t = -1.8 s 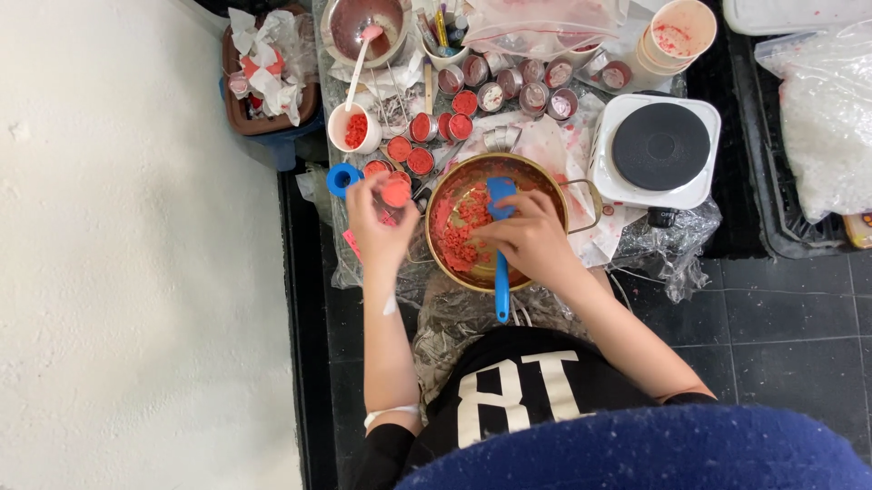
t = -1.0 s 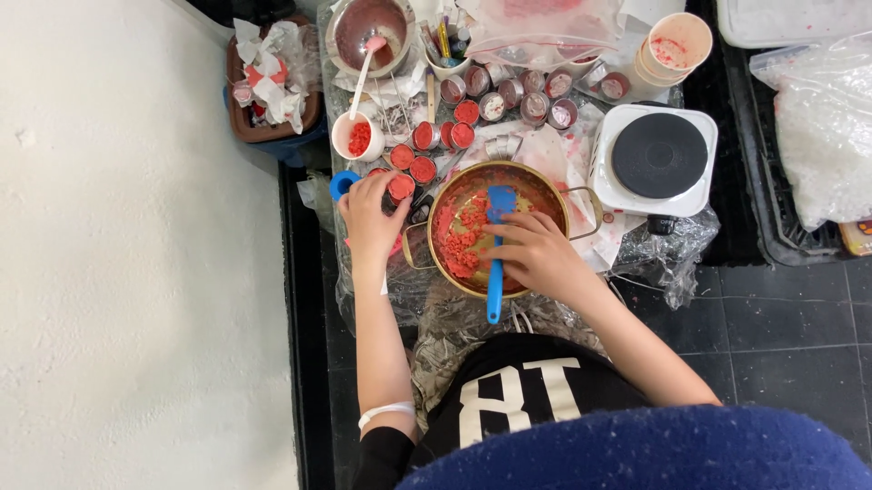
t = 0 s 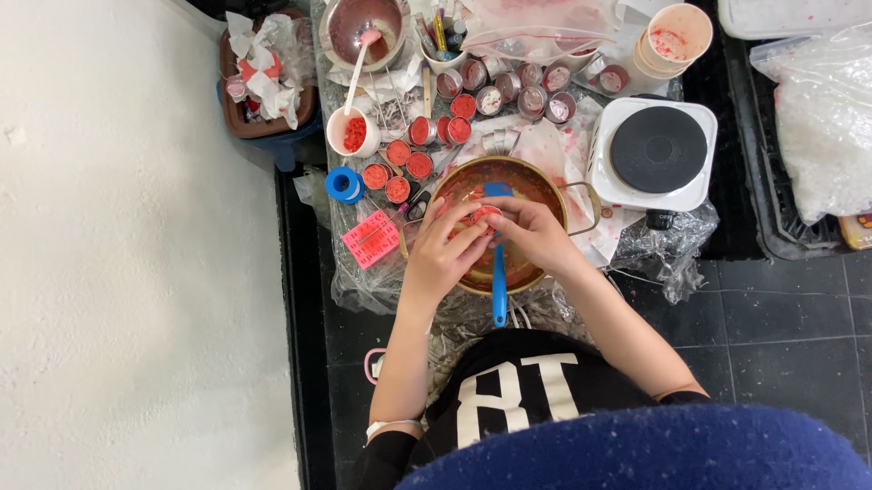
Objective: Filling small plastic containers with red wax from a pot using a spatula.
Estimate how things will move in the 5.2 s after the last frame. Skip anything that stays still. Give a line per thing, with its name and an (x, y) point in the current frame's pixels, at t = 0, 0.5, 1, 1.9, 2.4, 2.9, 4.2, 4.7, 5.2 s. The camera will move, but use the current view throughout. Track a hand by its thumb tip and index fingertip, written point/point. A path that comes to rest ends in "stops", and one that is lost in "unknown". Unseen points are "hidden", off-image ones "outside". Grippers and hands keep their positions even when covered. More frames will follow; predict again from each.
small round tin of red wax: (482, 215) (487, 220) (490, 226) (494, 234) (461, 231) (342, 236) (356, 206) (358, 204) (390, 205)
left hand: (487, 237)/(485, 219) (492, 237)/(471, 202) (496, 242)/(487, 209) (497, 247)/(491, 218) (468, 247)/(453, 214) (360, 244)/(330, 226) (369, 216)/(342, 196) (367, 213)/(346, 193) (401, 219)/(376, 190)
right hand: (491, 217)/(477, 204) (495, 224)/(482, 203) (495, 221)/(482, 214) (490, 236)/(480, 227) (484, 230)/(472, 206) (389, 229)/(387, 223) (406, 170)/(408, 161) (375, 166)/(384, 162) (448, 128)/(446, 126)

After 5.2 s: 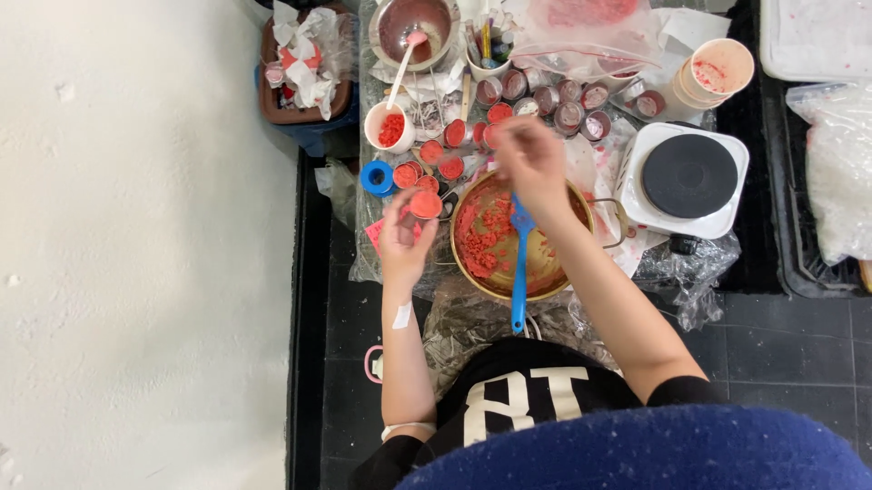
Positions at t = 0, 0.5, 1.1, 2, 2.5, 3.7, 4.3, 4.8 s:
small round tin of red wax: (425, 206) (499, 220) (507, 224) (511, 226) (507, 226) stops
thin metal spatula: (511, 147) (559, 208) (560, 233) (566, 234) (564, 227) (558, 253) (549, 253) (550, 252)
left hand: (434, 221)/(414, 190) (509, 237)/(498, 196) (514, 244)/(505, 204) (512, 245)/(508, 212) (507, 244)/(504, 209) (514, 246)/(502, 212) stops
right hand: (498, 137)/(495, 135) (555, 212)/(560, 198) (549, 232)/(549, 228) (558, 233)/(562, 229) (566, 228)/(568, 225) (551, 253)/(546, 253) (545, 255)/(537, 250) (546, 251)/(538, 244)

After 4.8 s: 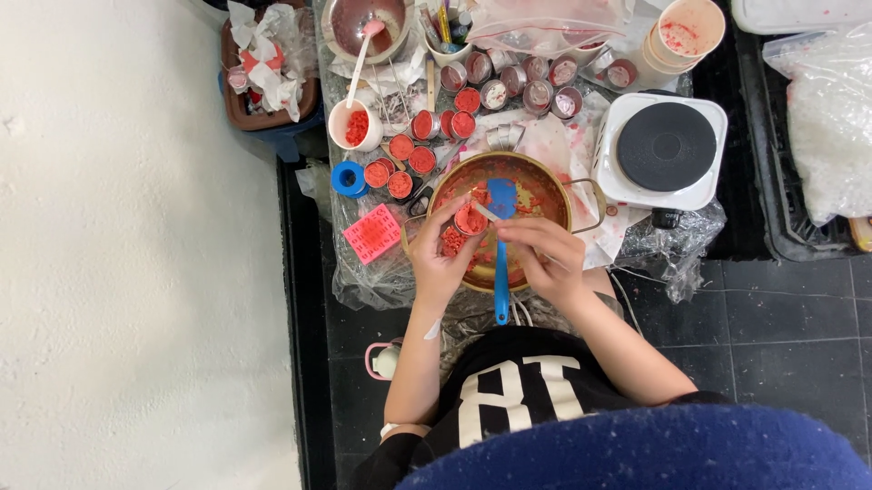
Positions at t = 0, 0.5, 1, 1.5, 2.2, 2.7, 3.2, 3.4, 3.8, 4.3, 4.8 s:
right hand: (515, 236)/(504, 229) (516, 242)/(503, 237) (516, 240)/(506, 234) (518, 237)/(507, 229) (521, 231)/(509, 227) (520, 229)/(510, 224) (523, 232)/(511, 229) (527, 241)/(508, 236) (524, 248)/(496, 245) stops

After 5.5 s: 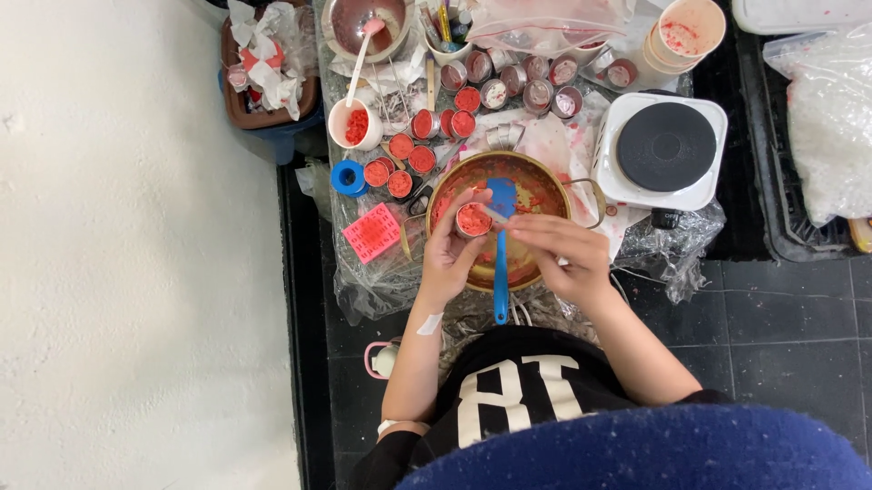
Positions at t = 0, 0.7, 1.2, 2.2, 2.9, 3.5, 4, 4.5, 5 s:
small round tin of red wax: (473, 220) (475, 225) (474, 224) (479, 222) (477, 227) (480, 236) (480, 240) (468, 229) (474, 235)
left hand: (487, 238)/(472, 191) (488, 243)/(475, 192) (486, 240)/(471, 194) (481, 238)/(473, 200) (462, 234)/(475, 205) (457, 240)/(485, 216) (456, 240)/(486, 217) (445, 226)/(473, 207) (454, 234)/(480, 212)
right hand: (531, 239)/(514, 230) (521, 249)/(504, 241) (529, 237)/(515, 234) (512, 235)/(488, 210) (482, 254)/(471, 210) (485, 261)/(476, 233) (489, 265)/(480, 229) (537, 234)/(522, 227) (537, 230)/(516, 231)

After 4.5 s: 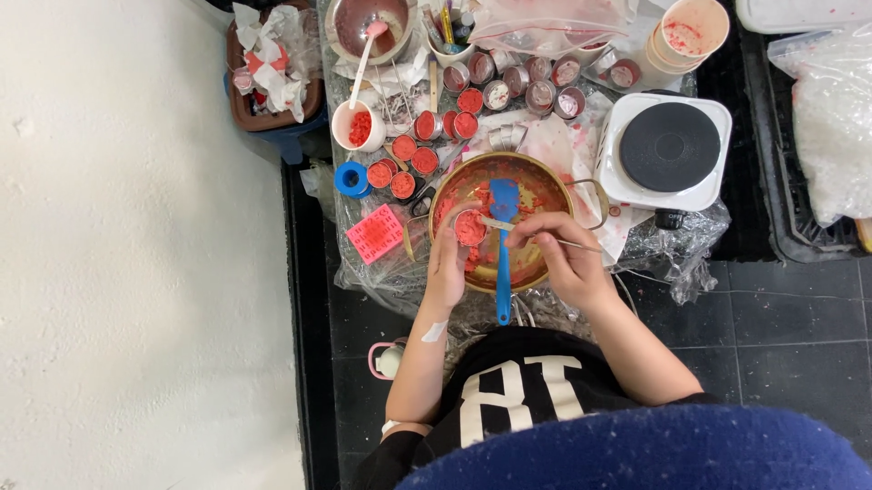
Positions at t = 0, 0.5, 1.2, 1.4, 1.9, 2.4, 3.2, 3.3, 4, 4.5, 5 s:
small round tin of red wax: (470, 229) (476, 234) (477, 247) (479, 250) (477, 245) (476, 237) (472, 234) (475, 235) (479, 244) stops
thin metal spatula: (537, 235) (539, 234) (546, 237) (546, 236) (536, 229) (529, 239) (521, 213) (520, 210) hidden hidden hidden
left hand: (447, 225)/(476, 207) (456, 233)/(482, 212) (452, 230)/(496, 234) (455, 227)/(495, 236) (453, 220)/(490, 235) (452, 217)/(492, 212) (461, 221)/(489, 217) (464, 222)/(487, 216) (485, 248)/(496, 222) (477, 236)/(492, 215) (485, 256)/(495, 219)
right hand: (539, 234)/(524, 227) (539, 229)/(519, 231) (550, 233)/(527, 235) (548, 233)/(526, 237) (550, 222)/(532, 226) (537, 244)/(515, 243) (499, 241)/(504, 216) (484, 243)/(491, 211) (488, 235)/(477, 225) (490, 237)/(490, 230) (489, 248)/(493, 234)

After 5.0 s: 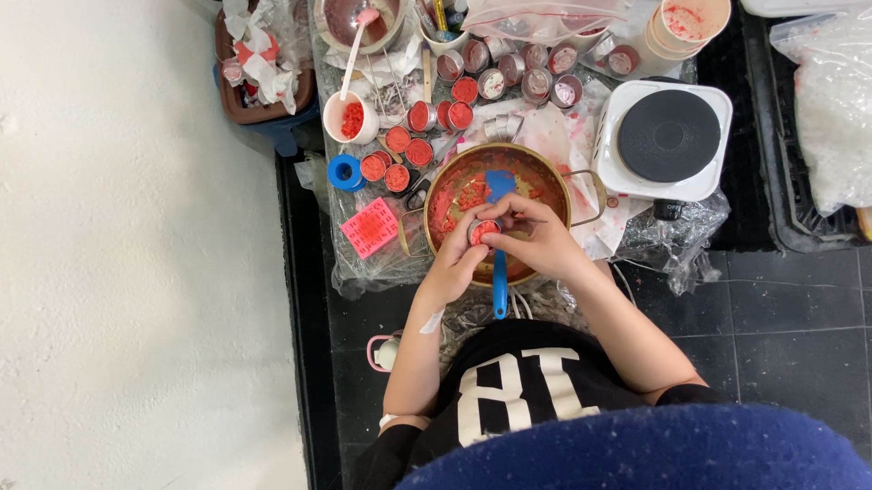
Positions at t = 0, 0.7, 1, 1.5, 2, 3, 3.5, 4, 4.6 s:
small round tin of red wax: (484, 234) (483, 235) (482, 235) (477, 232) (480, 230) (480, 228) (487, 223) (481, 216) (471, 223)
thin metal spatula: hidden hidden hidden hidden hidden (501, 213) (517, 205) (531, 205) (515, 214)
left hand: (484, 247)/(495, 209) (477, 232)/(492, 210) (473, 231)/(490, 210) (460, 230)/(482, 209) (467, 229)/(480, 204) (463, 221)/(490, 216) (481, 236)/(488, 204) (481, 236)/(476, 198) (490, 236)/(456, 197)
right hand: (488, 239)/(493, 224) (490, 234)/(485, 223) (490, 231)/(487, 224) (483, 237)/(473, 215) (489, 219)/(478, 213) (478, 241)/(474, 203) (486, 214)/(486, 187) (527, 201)/(512, 186) (503, 235)/(477, 214)

